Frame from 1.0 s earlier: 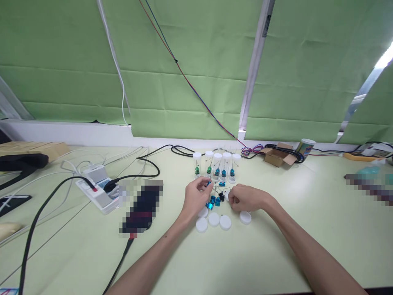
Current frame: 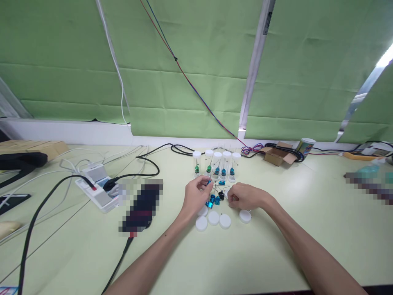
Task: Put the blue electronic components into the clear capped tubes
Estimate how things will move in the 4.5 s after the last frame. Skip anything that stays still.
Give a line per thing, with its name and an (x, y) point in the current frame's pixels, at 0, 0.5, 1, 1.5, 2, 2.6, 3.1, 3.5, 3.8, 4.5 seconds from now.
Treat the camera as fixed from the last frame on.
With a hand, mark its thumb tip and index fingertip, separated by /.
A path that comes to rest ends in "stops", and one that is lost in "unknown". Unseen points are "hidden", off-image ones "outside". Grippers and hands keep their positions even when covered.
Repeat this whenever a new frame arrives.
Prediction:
small blue electronic component: (209, 182) (209, 182) (218, 190) (218, 189) (217, 190) (217, 191) (217, 192) (217, 192) (216, 191) (213, 188)
left hand: (215, 182)/(213, 182) (215, 182)/(213, 182) (222, 185)/(221, 185) (221, 182)/(222, 188) (220, 183)/(222, 188) (222, 184)/(223, 190) (222, 184)/(224, 191) (223, 185)/(224, 190) (220, 185)/(223, 189) (214, 185)/(217, 185)
right hand: (234, 204)/(235, 208) (236, 204)/(235, 208) (225, 189)/(227, 193) (223, 186)/(226, 191) (221, 185)/(225, 192) (220, 185)/(225, 193) (220, 185)/(226, 193) (220, 186)/(225, 193) (220, 184)/(223, 194) (221, 182)/(223, 188)

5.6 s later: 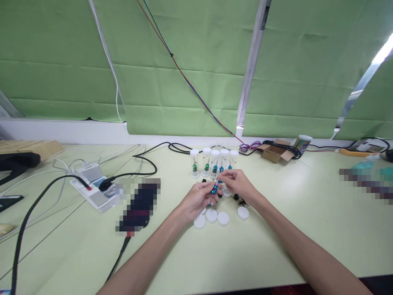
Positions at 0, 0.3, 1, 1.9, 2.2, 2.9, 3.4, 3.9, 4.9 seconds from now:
left hand: (218, 184)/(223, 187) (217, 183)/(223, 186) (222, 186)/(220, 185) (224, 190)/(223, 187) stops
right hand: (217, 176)/(220, 181) (218, 175)/(220, 181) (218, 175)/(221, 180) (219, 177)/(221, 182) (218, 178)/(221, 184) (242, 199)/(240, 203) (243, 204)/(241, 206) (242, 203)/(241, 207) (227, 190)/(228, 193)

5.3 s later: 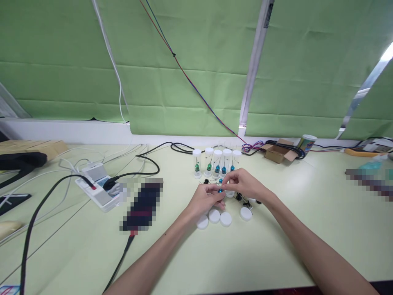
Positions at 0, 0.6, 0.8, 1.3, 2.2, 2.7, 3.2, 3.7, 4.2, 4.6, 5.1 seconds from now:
left hand: (229, 193)/(227, 192) (229, 193)/(227, 193) (229, 193)/(227, 193) (229, 193)/(227, 194) (228, 190)/(223, 192) (227, 191)/(223, 192) (226, 191)/(222, 191) (222, 189)/(220, 191) (222, 189)/(219, 190) stops
right hand: (221, 187)/(224, 190) (219, 188)/(222, 191) (219, 188)/(221, 190) (219, 187)/(222, 190) (240, 186)/(238, 190) (238, 190)/(236, 193) (238, 188)/(237, 191) (236, 180)/(236, 183) (231, 171)/(230, 174) (228, 170)/(227, 172) (224, 171)/(224, 174)

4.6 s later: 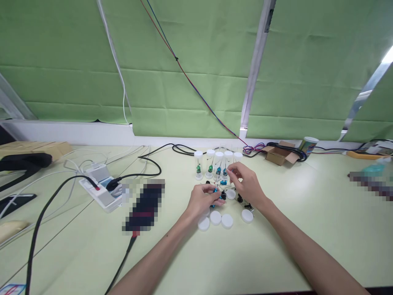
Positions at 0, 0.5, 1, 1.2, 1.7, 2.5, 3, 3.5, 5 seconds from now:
left hand: (225, 191)/(220, 191) (225, 190)/(219, 189) (220, 183)/(220, 190) (220, 184)/(221, 190) (220, 184)/(221, 190) (220, 184)/(222, 189) (219, 184)/(220, 188) (219, 183)/(220, 187) (216, 180)/(217, 184)
right hand: (230, 172)/(228, 173) (226, 173)/(225, 175) (228, 169)/(230, 172) (227, 172)/(227, 175) (224, 175)/(226, 178) (223, 176)/(225, 180) (222, 177)/(224, 179) (223, 176)/(225, 179) (220, 181)/(217, 184)

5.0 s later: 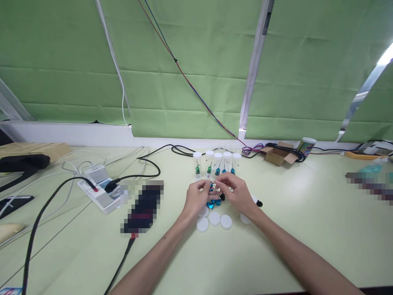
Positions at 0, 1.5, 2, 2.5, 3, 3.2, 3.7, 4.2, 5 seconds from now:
left hand: (215, 181)/(216, 184) (216, 181)/(211, 177) (215, 181)/(212, 179) (216, 181)/(213, 175) (217, 182)/(215, 177) stops
right hand: (219, 182)/(216, 185) (222, 176)/(222, 179) (222, 175)/(224, 180) (222, 176)/(224, 182) (223, 175)/(224, 182) (224, 175)/(225, 181) (224, 175)/(225, 180) (224, 175)/(223, 175) (223, 175)/(224, 179)

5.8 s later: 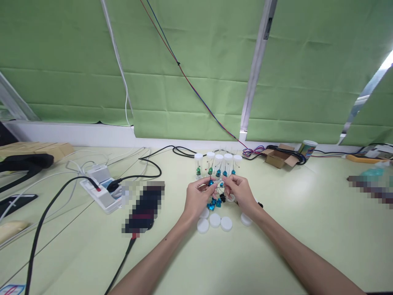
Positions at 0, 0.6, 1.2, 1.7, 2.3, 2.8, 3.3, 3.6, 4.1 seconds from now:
right hand: (223, 176)/(229, 187) (225, 174)/(224, 184) (223, 178)/(220, 177) (226, 175)/(225, 181) (227, 173)/(229, 184) (226, 174)/(226, 181) (225, 177)/(222, 174) (225, 177)/(224, 178) (224, 176)/(226, 183)

